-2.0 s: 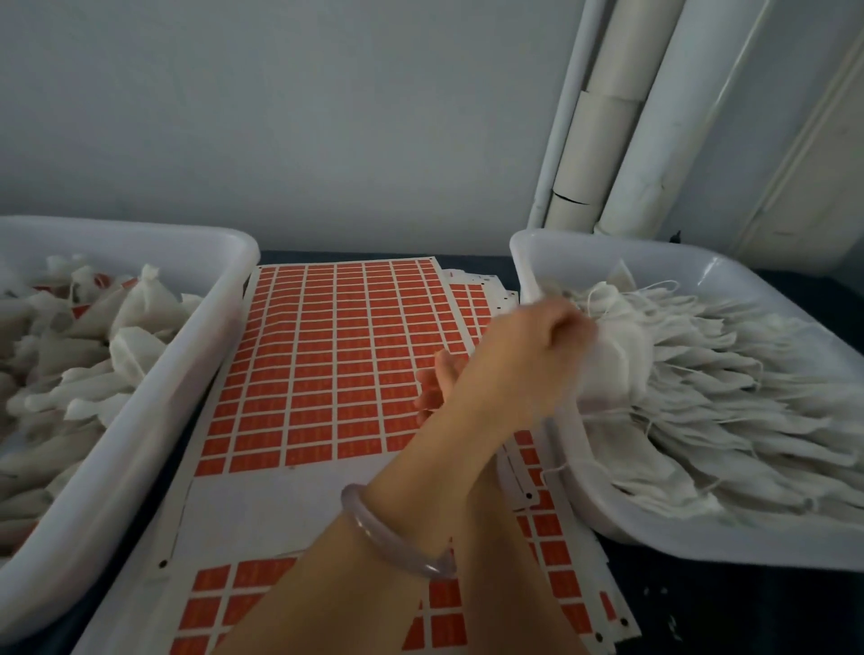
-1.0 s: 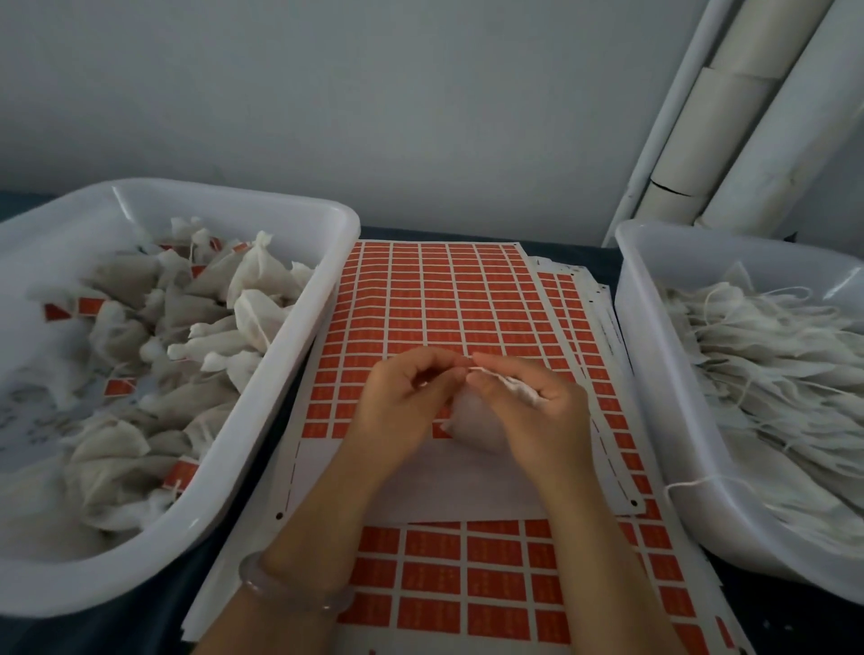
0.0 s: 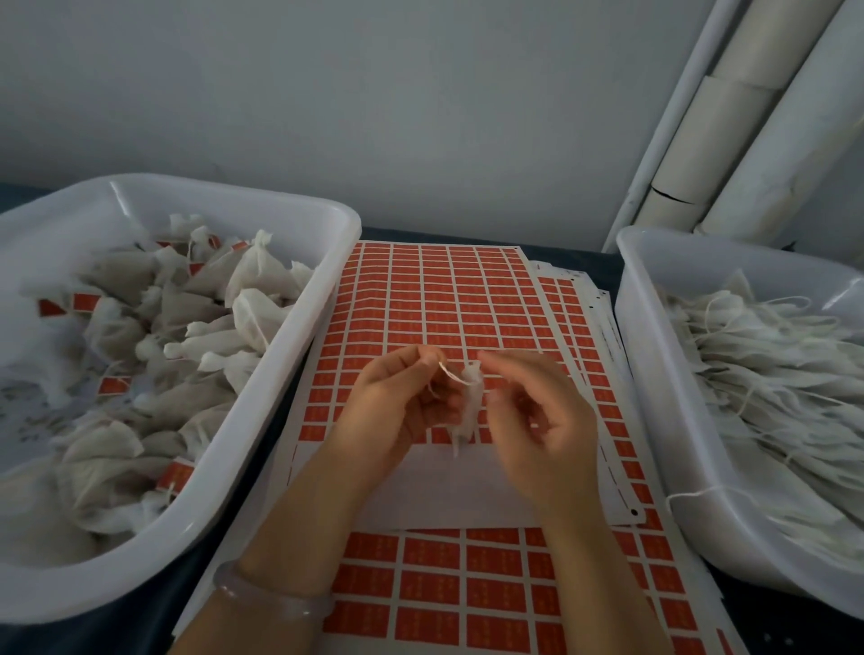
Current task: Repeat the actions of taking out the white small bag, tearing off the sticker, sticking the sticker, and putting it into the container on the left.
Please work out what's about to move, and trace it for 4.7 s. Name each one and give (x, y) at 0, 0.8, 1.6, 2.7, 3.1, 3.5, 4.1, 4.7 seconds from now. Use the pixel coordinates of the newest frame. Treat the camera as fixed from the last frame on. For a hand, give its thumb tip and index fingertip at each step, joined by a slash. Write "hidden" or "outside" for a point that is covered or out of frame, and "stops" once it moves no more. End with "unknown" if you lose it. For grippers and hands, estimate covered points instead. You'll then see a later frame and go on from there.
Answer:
small white drawstring bag: (466, 405) (481, 415) (455, 418) (478, 413) (447, 419) (473, 436) (477, 454) (464, 438)
left hand: (440, 356)/(462, 374) (475, 382)/(490, 392) (460, 370)/(466, 372) (459, 364)/(477, 375) (452, 371)/(465, 384) (481, 387)/(481, 403) (476, 401)/(482, 418) (470, 382)/(474, 398)
right hand: (485, 381)/(477, 348) (485, 377)/(487, 367) (525, 353)/(512, 363) (476, 383)/(469, 375) (457, 395)/(461, 381) (484, 374)/(495, 373) (526, 352)/(467, 377) (465, 392)/(462, 402)

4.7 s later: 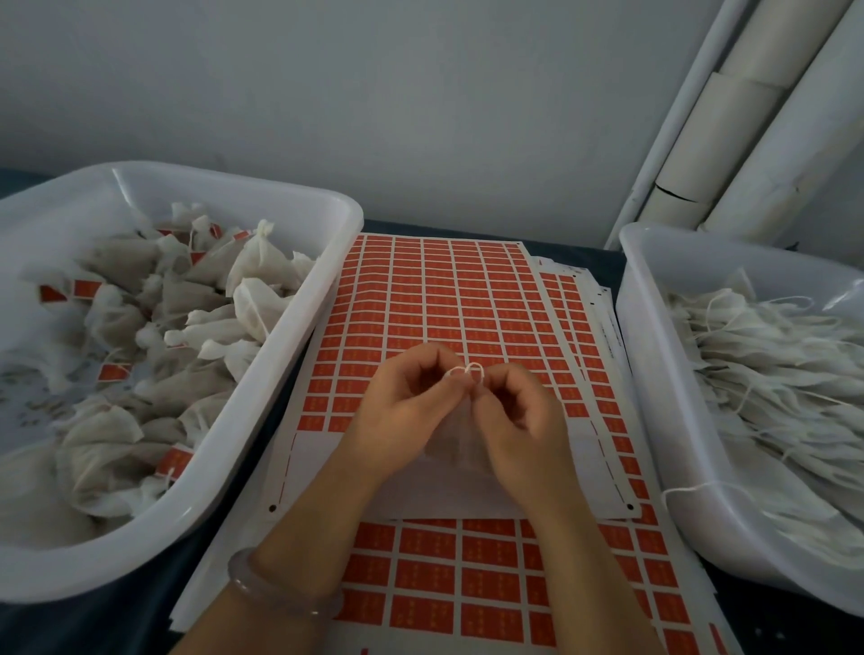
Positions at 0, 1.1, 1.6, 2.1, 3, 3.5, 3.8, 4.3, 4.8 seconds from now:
small white drawstring bag: (463, 429) (456, 420) (454, 431) (457, 430) (457, 428) (469, 436) (477, 442) (466, 410) (479, 406)
left hand: (470, 374)/(474, 390) (460, 377)/(473, 388) (455, 377)/(469, 390) (456, 378)/(471, 388) (456, 374)/(472, 388) (479, 397)/(482, 386) (480, 419)/(495, 397) (472, 367)/(462, 381) (470, 394)/(487, 374)
right hand: (465, 384)/(461, 393) (483, 375)/(488, 371) (457, 389)/(460, 363) (460, 391)/(461, 368) (463, 380)/(464, 373) (510, 354)/(502, 363) (520, 350)/(506, 357) (550, 346)/(527, 355) (492, 364)/(484, 366)

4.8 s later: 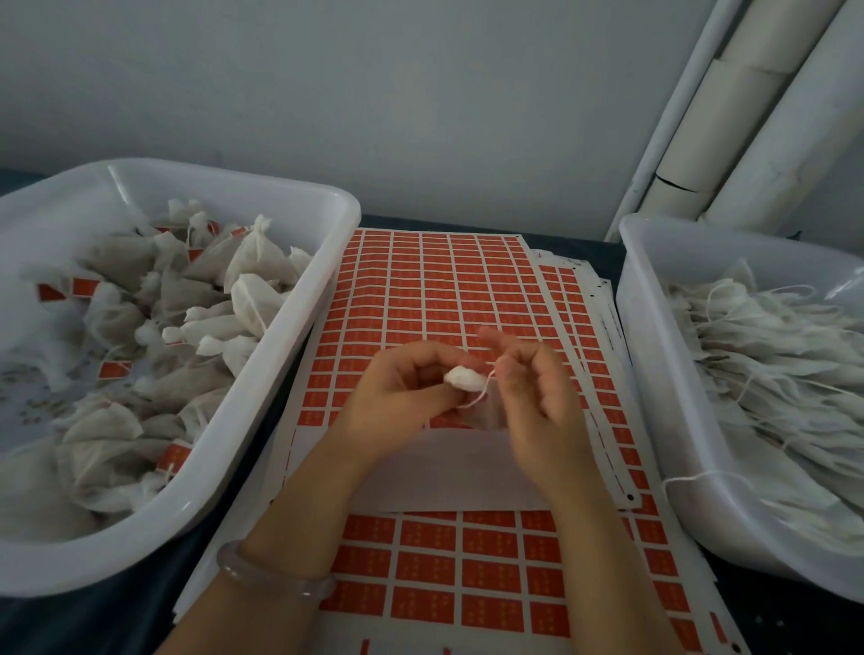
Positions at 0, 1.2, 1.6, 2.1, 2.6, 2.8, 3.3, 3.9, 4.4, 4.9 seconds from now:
small white drawstring bag: (478, 400) (484, 431) (471, 441) (459, 433) (462, 443) (460, 432) (459, 430) (455, 422) (454, 422) (468, 445)
left hand: (468, 387)/(485, 367) (489, 377)/(489, 388) (487, 392)/(487, 409) (463, 370)/(473, 384) (478, 386)/(479, 403) (479, 371)/(483, 386) (476, 382)/(488, 371) (465, 383)/(481, 385) (456, 368)/(474, 375) (479, 385)/(490, 378)
right hand: (490, 357)/(482, 359) (479, 362)/(484, 365) (495, 362)/(491, 362) (470, 384)/(455, 370) (472, 392)/(466, 401) (467, 389)/(467, 396) (477, 388)/(478, 393) (466, 375)/(470, 385) (463, 378)/(461, 373) (487, 364)/(484, 369)

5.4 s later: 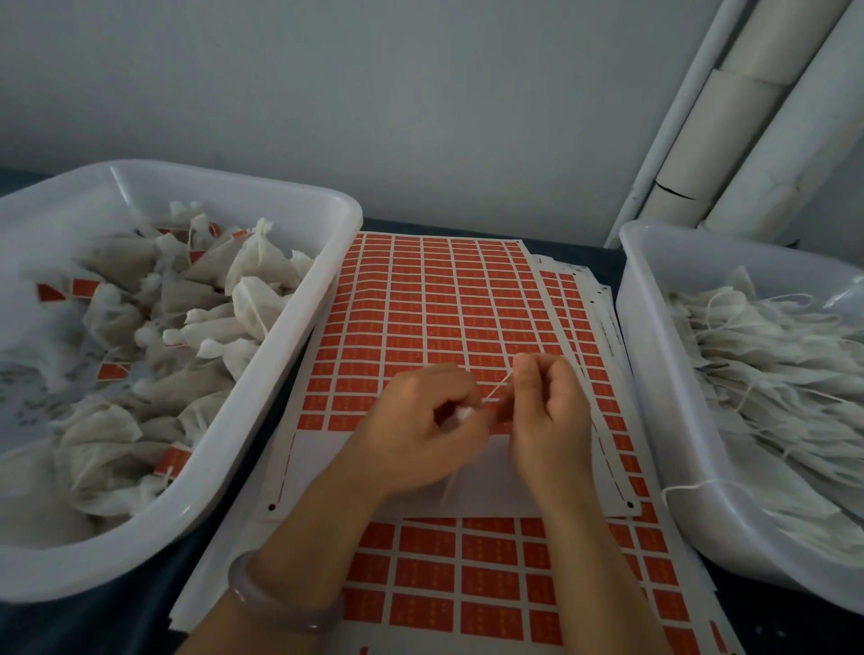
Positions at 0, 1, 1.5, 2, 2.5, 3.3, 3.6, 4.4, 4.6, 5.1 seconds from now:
small white drawstring bag: (467, 452) (403, 404) stops
left hand: (494, 406)/(474, 427) (520, 442)/(530, 402) (513, 452)/(518, 408) (509, 453)/(515, 410) stops
right hand: (525, 351)/(512, 368) (613, 339)/(570, 347) (607, 333)/(568, 345) (604, 344)/(560, 357) (604, 338)/(563, 349) (607, 343)/(566, 354) (616, 334)/(577, 348) (614, 334)/(575, 344) (608, 335)/(572, 342) (613, 331)/(576, 348)

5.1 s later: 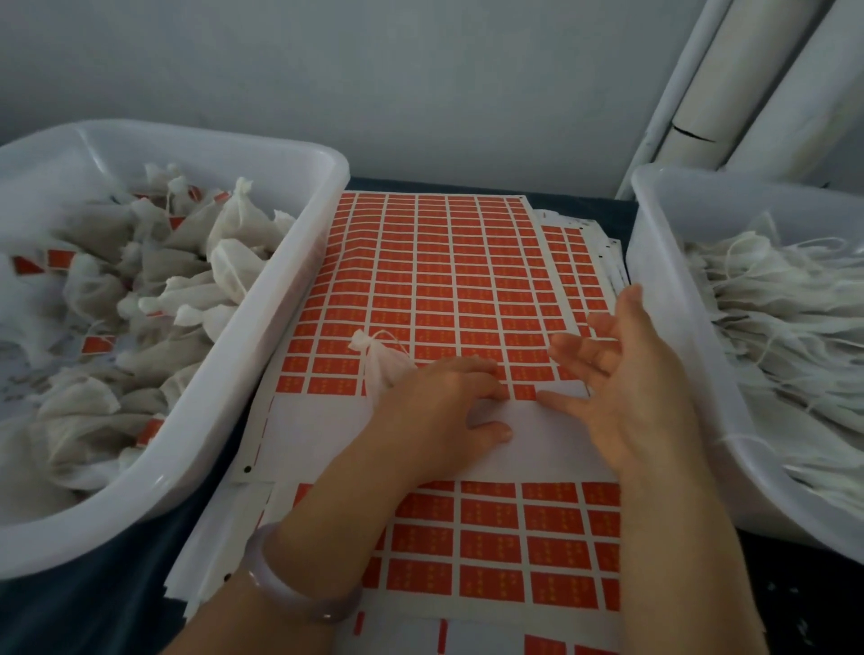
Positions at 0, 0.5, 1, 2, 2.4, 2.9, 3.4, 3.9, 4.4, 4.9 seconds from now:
red sticker: (524, 392) (524, 392) (524, 392) (524, 392) (524, 392) (524, 392) (490, 361) (486, 356) (466, 331) (503, 325)
left hand: (512, 419)/(516, 377) (512, 423)/(517, 379) (512, 422)/(517, 379) (521, 381)/(512, 325) (497, 361)/(500, 341) (498, 376)/(499, 363) (488, 364)/(495, 362) (502, 359)/(503, 356) (464, 311)/(466, 316) (349, 257)/(359, 268)
right hand: (622, 282)/(581, 303) (607, 288)/(562, 308) (608, 283)/(562, 304) (532, 364)/(530, 342) (510, 367)/(526, 343) (493, 368)/(513, 343) (497, 371)/(513, 351) (500, 376)/(516, 356) (548, 287)/(525, 321) (505, 331)/(500, 324)

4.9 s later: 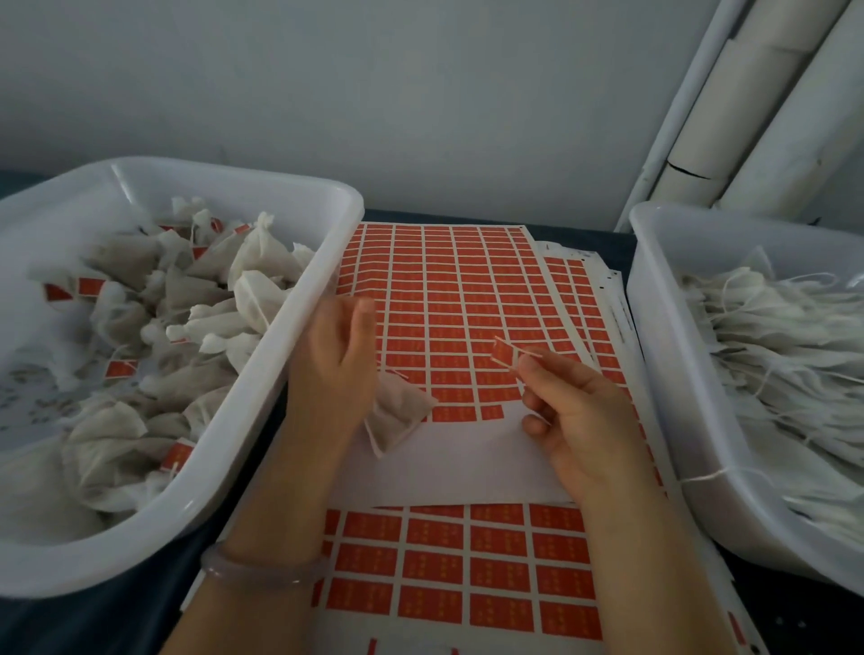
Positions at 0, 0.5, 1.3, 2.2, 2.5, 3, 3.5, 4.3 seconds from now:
small white drawstring bag: (393, 409) (408, 397) (477, 411) (458, 419) (435, 427) (462, 450) (480, 468) (481, 469)
red sticker: (510, 354) (506, 350) (540, 333) (479, 367) (460, 396) (474, 370) (481, 376) (479, 378)
left hand: (366, 290)/(374, 299) (421, 322)/(405, 302) (500, 413)/(499, 391) (453, 363)/(453, 345) (436, 360)/(453, 362) (484, 394)/(494, 350) (492, 413)/(511, 352) (495, 418)/(516, 353)
right hand: (513, 361)/(508, 354) (509, 354)/(508, 354) (538, 344)/(537, 345) (482, 370)/(483, 373) (462, 391)/(462, 395) (474, 375)/(479, 368) (486, 369)/(491, 366) (487, 365)/(499, 361)

